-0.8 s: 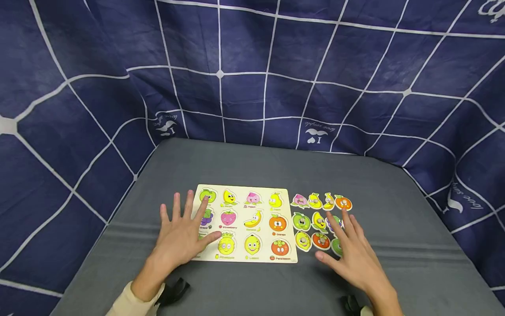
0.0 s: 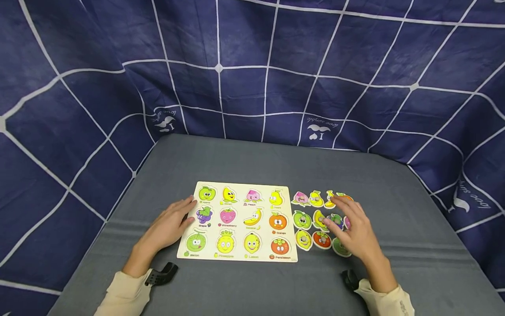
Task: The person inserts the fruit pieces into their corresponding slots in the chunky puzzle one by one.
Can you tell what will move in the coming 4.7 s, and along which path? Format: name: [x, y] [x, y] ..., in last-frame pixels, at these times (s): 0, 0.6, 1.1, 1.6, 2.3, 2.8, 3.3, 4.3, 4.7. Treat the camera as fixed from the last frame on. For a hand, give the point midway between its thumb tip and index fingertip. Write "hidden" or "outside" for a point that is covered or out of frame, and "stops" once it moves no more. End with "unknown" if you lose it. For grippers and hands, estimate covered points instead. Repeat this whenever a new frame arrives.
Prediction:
green apple puzzle piece: [302, 220] [302, 220] [302, 220] [302, 220] [300, 219] [301, 219] [301, 218] [294, 214] [288, 213]
right hand: [326, 213] [325, 197] [310, 216] [304, 222] [301, 220] [301, 221] [301, 221] [294, 216] [288, 215]

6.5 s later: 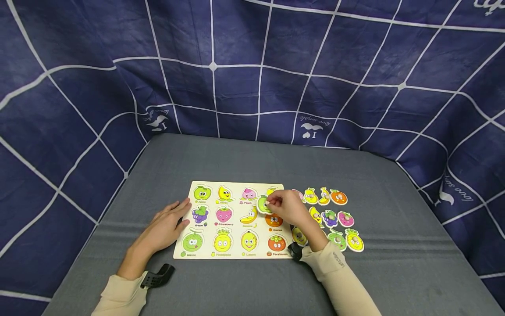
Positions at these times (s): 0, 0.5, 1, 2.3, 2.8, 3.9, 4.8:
green apple puzzle piece: hidden hidden [251, 202] hidden [233, 201] [223, 200] [218, 198]

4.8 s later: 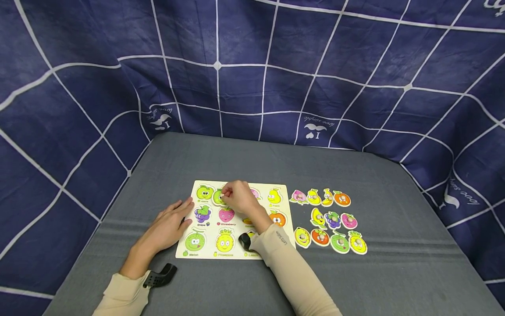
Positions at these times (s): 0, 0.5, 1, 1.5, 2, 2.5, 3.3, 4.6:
green apple puzzle piece: [221, 197] [218, 196] [215, 194] [213, 193] [210, 193] [207, 192] stops

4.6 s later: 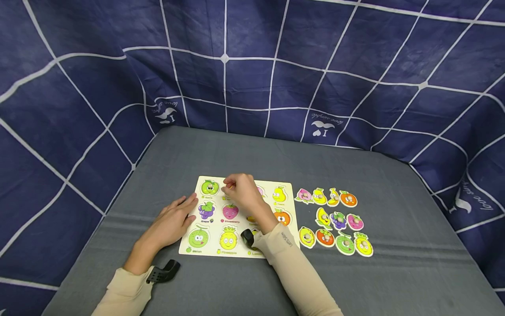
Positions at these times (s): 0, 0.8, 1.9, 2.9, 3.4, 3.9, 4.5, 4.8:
right hand: [219, 188] [235, 186] [266, 190] [292, 202] [306, 208] [318, 213] [324, 220] [324, 220]

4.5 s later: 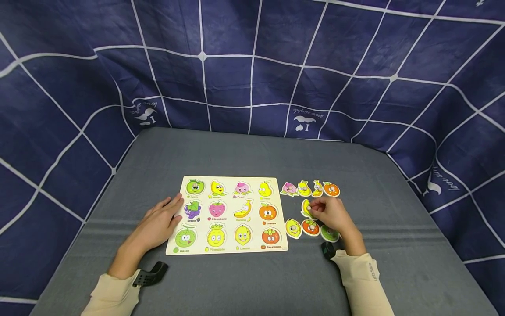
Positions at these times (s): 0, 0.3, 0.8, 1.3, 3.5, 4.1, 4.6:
yellow mango puzzle piece: [308, 209] [307, 209] [307, 209] [307, 207] [286, 199] [280, 197] [272, 194]
right hand: [309, 211] [308, 211] [308, 211] [307, 210] [284, 201] [279, 200] [271, 198]

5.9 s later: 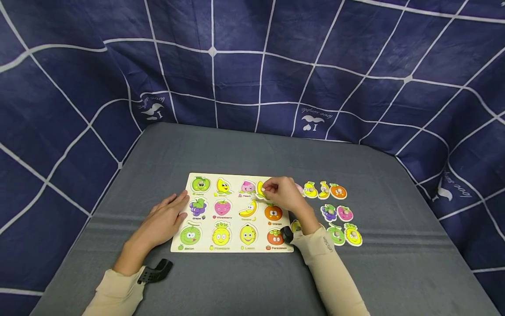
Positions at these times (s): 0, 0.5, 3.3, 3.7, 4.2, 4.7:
yellow mango puzzle piece: [263, 190] [258, 188] [225, 185] stops
right hand: [260, 193] [255, 190] [221, 187] stops

